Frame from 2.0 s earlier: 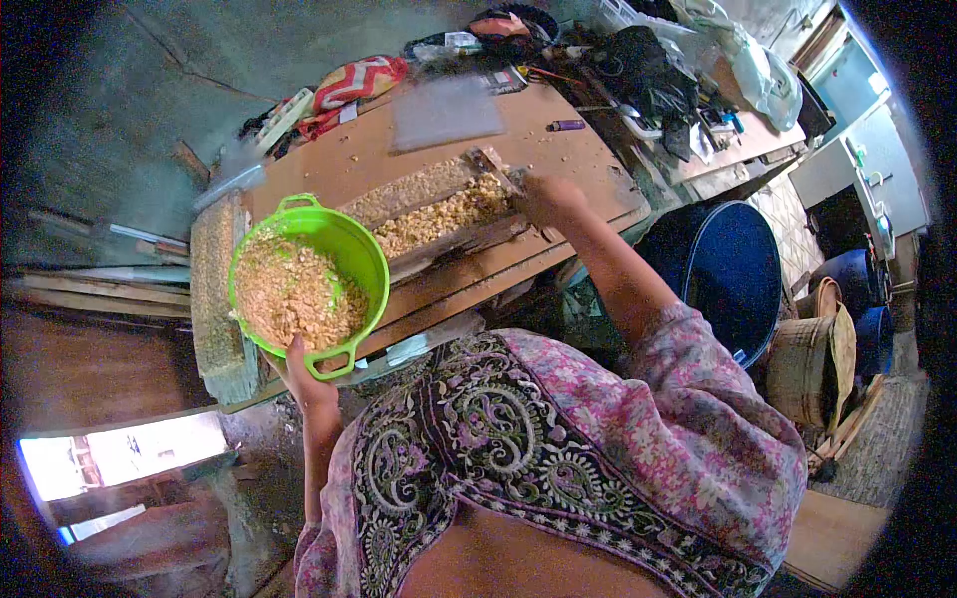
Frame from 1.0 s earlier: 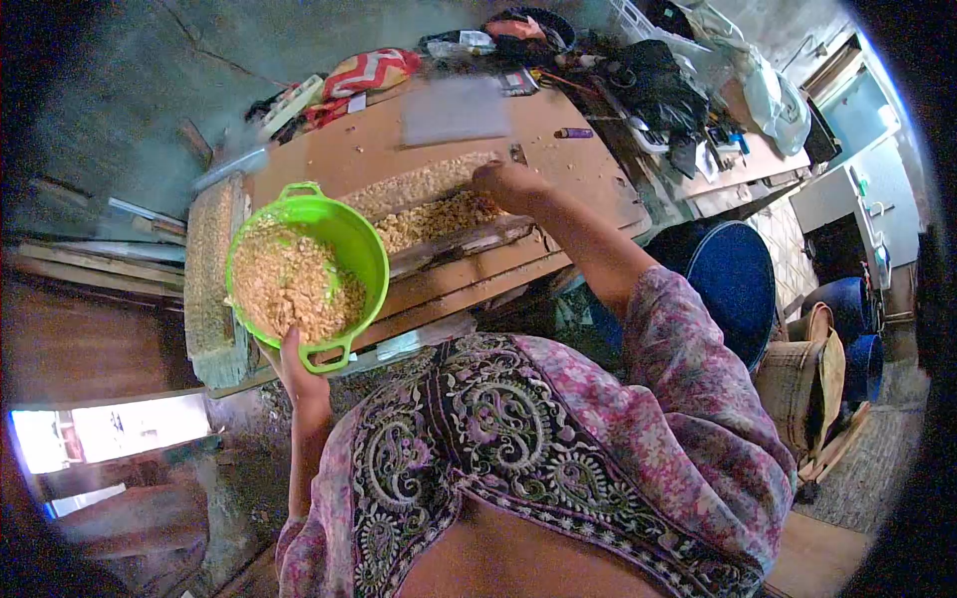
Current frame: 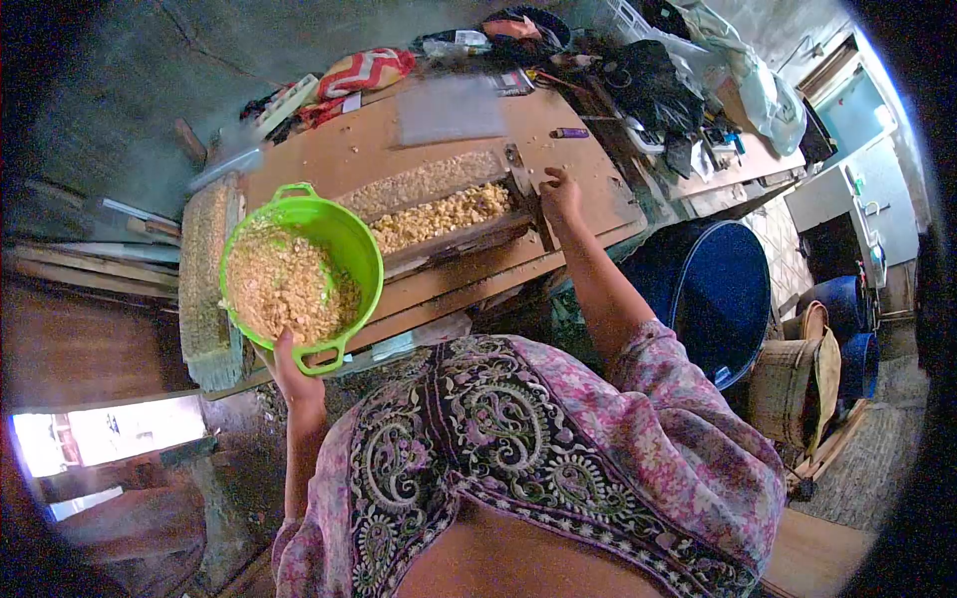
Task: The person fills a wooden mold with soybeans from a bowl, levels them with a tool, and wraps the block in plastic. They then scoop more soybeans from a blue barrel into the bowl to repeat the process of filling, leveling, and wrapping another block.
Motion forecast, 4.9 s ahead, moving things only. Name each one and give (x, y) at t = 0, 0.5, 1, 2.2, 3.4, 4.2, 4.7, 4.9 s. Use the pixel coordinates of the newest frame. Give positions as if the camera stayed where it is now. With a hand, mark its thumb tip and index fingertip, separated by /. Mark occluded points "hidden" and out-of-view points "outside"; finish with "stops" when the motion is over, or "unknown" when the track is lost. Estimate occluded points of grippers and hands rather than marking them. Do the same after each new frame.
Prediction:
green plastic bowl: (301, 278) (306, 276) (353, 201) (393, 229) (395, 234) (390, 227) stops
left hand: (279, 329)/(264, 309) (282, 332)/(260, 313) (312, 261)/(316, 245) (344, 262)/(340, 244) (351, 269)/(351, 253) (346, 260)/(363, 255) stops
right hand: (541, 181)/(543, 168) (553, 163)/(564, 154) (351, 178)/(349, 174) (493, 117)/(492, 132) (508, 137)/(504, 146) (492, 192)/(481, 192) (507, 191)/(508, 192) (513, 192)/(514, 192)

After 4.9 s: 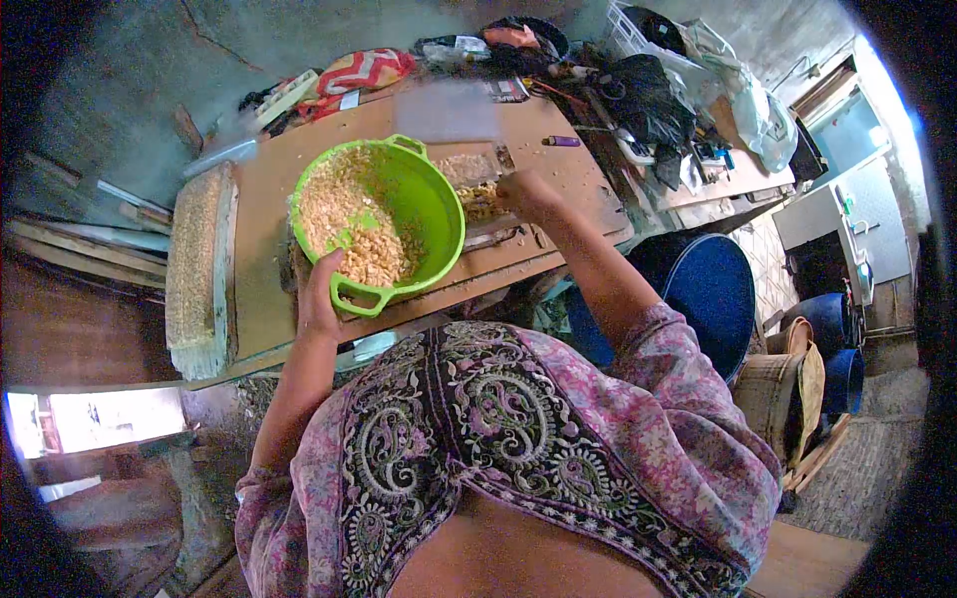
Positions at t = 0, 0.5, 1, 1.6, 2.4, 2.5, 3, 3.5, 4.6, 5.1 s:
green plastic bowl: (378, 221) (370, 172) (315, 131) (311, 122) stops
flat metal leveling tool: (504, 158) (509, 169) (514, 181) (532, 185) (510, 224) (494, 229) (404, 246) (272, 300) (282, 292) (552, 179)
left hand: (332, 247)/(349, 241) (328, 192)/(340, 191) (301, 115)/(317, 120) (369, 122)/(364, 115) (429, 243)/(439, 229) (397, 232)/(401, 216) (288, 246)/(260, 224) (283, 245)/(280, 249) (293, 239)/(290, 241) (314, 251)/(286, 233)
right hand: (503, 195)/(504, 195) (424, 165)/(415, 148) (530, 213)/(538, 218) (549, 233)/(548, 231) (524, 263)/(523, 256) (513, 265)/(512, 257) (444, 282)/(442, 275) (337, 320)/(339, 313) (364, 311)/(362, 307) (561, 202)/(563, 204)

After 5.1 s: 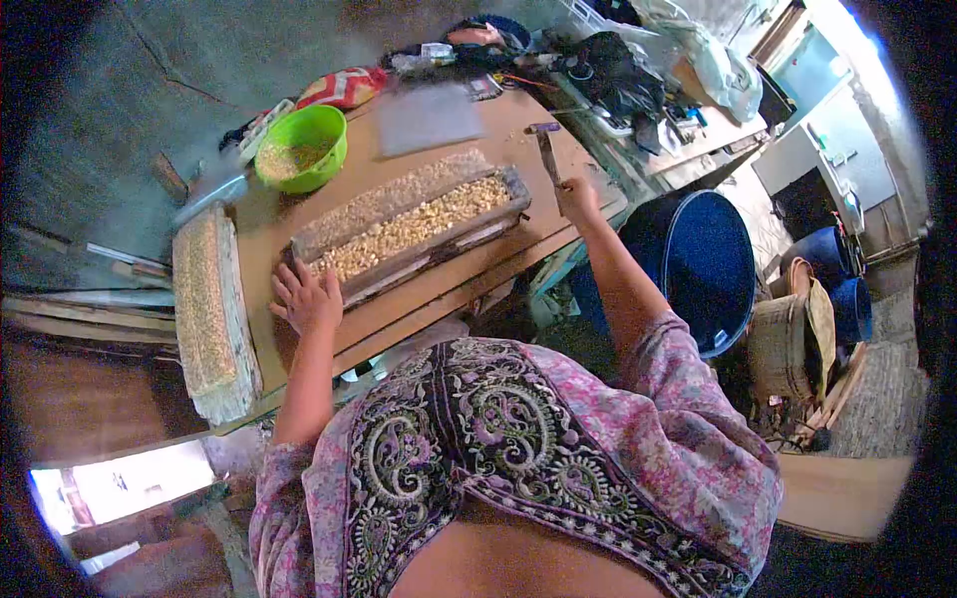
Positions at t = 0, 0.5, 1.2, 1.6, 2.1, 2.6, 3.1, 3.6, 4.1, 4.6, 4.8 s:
left hand: (327, 270)/(295, 257) (346, 264)/(309, 256) (346, 266)/(312, 255) (350, 269)/(313, 257) (349, 268)/(313, 251) (351, 268)/(314, 250) (348, 288)/(311, 258) (358, 299)/(323, 259) (324, 300)/(321, 281) (307, 278)/(305, 277) (305, 277)/(303, 275)
right hand: (556, 184)/(558, 185) (515, 190)/(514, 175) (503, 166)/(502, 164) (474, 180)/(474, 181) (522, 204)/(505, 167) (493, 210)/(485, 171) (529, 210)/(509, 180) (503, 215)/(482, 183) (512, 203)/(502, 197) (503, 183)/(501, 177) (499, 180)/(497, 175)

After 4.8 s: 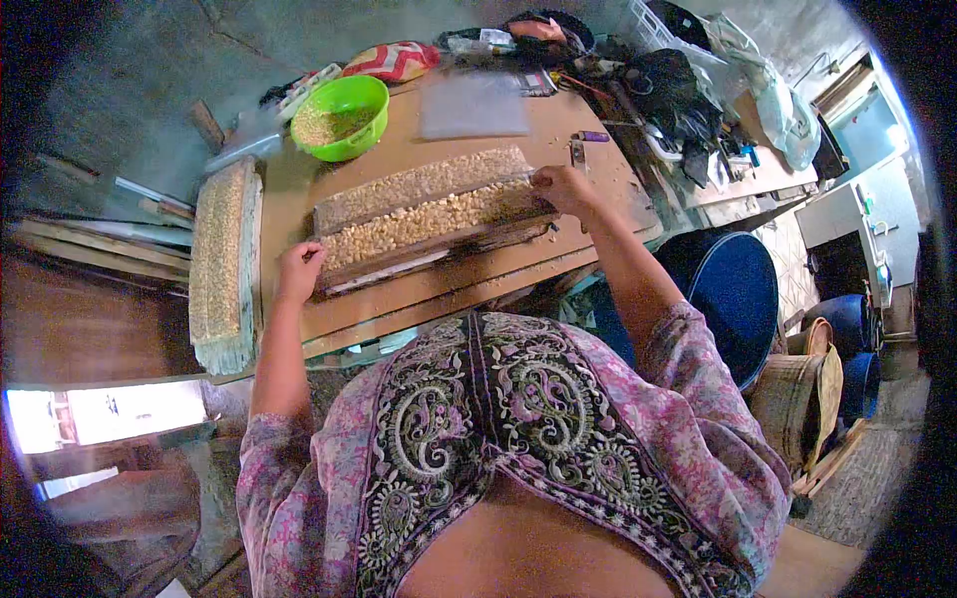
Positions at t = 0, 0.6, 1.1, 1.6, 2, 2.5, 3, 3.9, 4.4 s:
clear plastic wrapping sheet: (434, 229) (433, 227) (434, 224) (435, 219) (447, 216) (448, 214) (448, 214) (426, 223) (422, 224)
left hand: (322, 249)/(320, 246) (324, 249)/(311, 217) (325, 249)/(321, 221) (346, 244)/(342, 230) (390, 235)/(384, 203) (393, 225)/(394, 205) (393, 231)/(401, 224) (333, 228)/(335, 226) (319, 231)/(320, 231)
right hand: (534, 185)/(534, 178) (529, 184)/(519, 153) (526, 176)/(519, 164) (537, 184)/(538, 173) (540, 201)/(540, 186) (534, 197)/(523, 179) (533, 190)/(526, 178) (516, 212)/(495, 197) (513, 213)/(492, 196)

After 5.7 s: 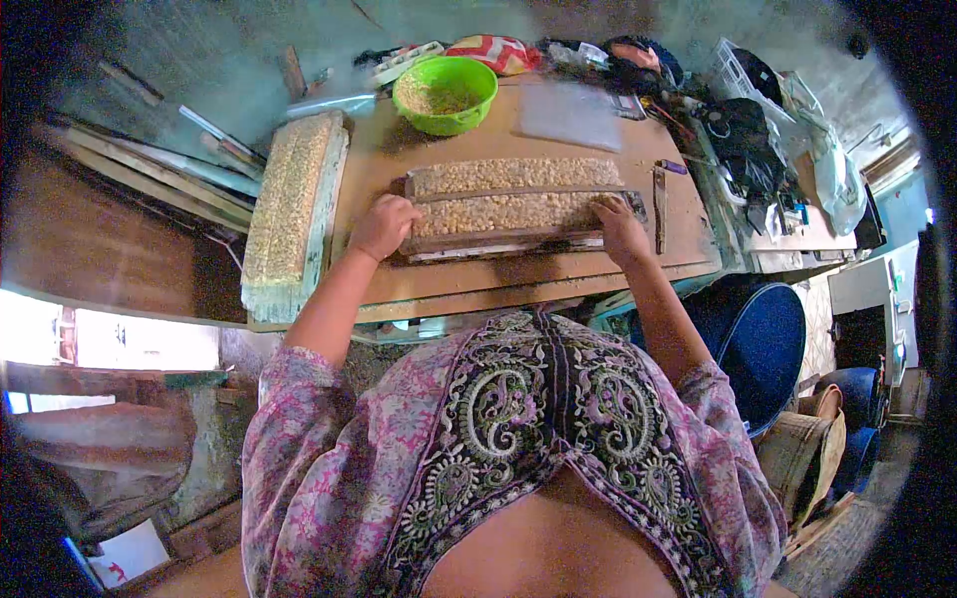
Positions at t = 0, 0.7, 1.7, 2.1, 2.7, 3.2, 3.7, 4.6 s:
clear plastic wrapping sheet: (505, 214) (529, 211) (522, 215) stops
left hand: (409, 216)/(416, 212) (514, 216)/(517, 185) (520, 219)/(527, 189) (518, 218)/(525, 188) (488, 240)/(508, 195) (467, 254)/(477, 200) (441, 260)/(442, 203) (413, 268)/(400, 244)
right hand: (609, 221)/(595, 201) (612, 221)/(597, 203) (714, 239)/(720, 242) (720, 237)/(720, 240) (552, 200)/(555, 195) (535, 203)/(539, 200) (500, 204)/(503, 197) (439, 212)/(442, 205)

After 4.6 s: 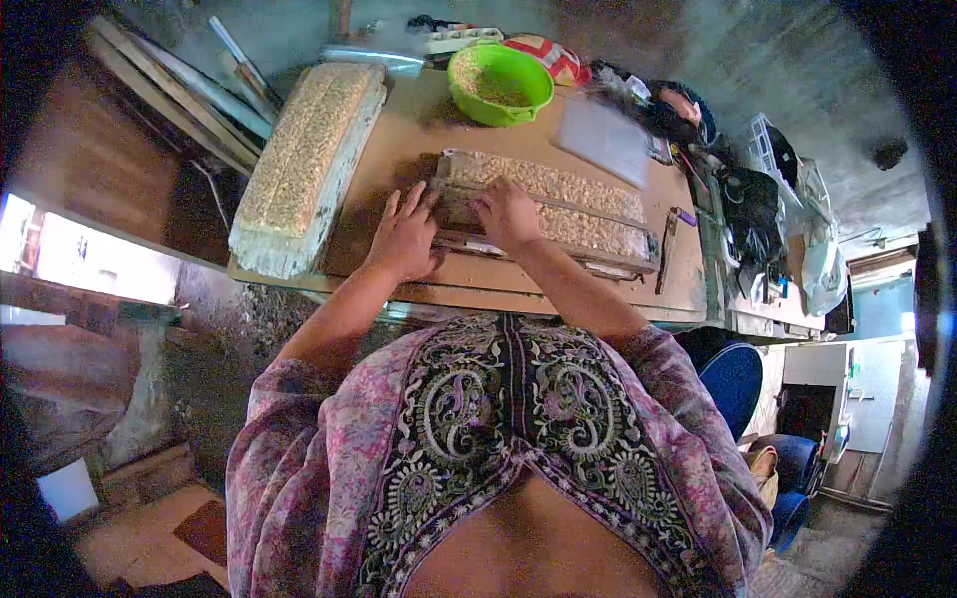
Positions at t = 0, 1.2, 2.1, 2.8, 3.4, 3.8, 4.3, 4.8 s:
left hand: (435, 251)/(425, 223) (563, 242)/(579, 203) (584, 265)/(623, 233) unknown
right hand: (476, 201)/(479, 195) (675, 231)/(674, 230) (653, 248)/(654, 246) (614, 236)/(615, 233) (718, 303)/(718, 306) (709, 299)/(709, 299) (706, 301)/(711, 303) (672, 262)/(663, 260)

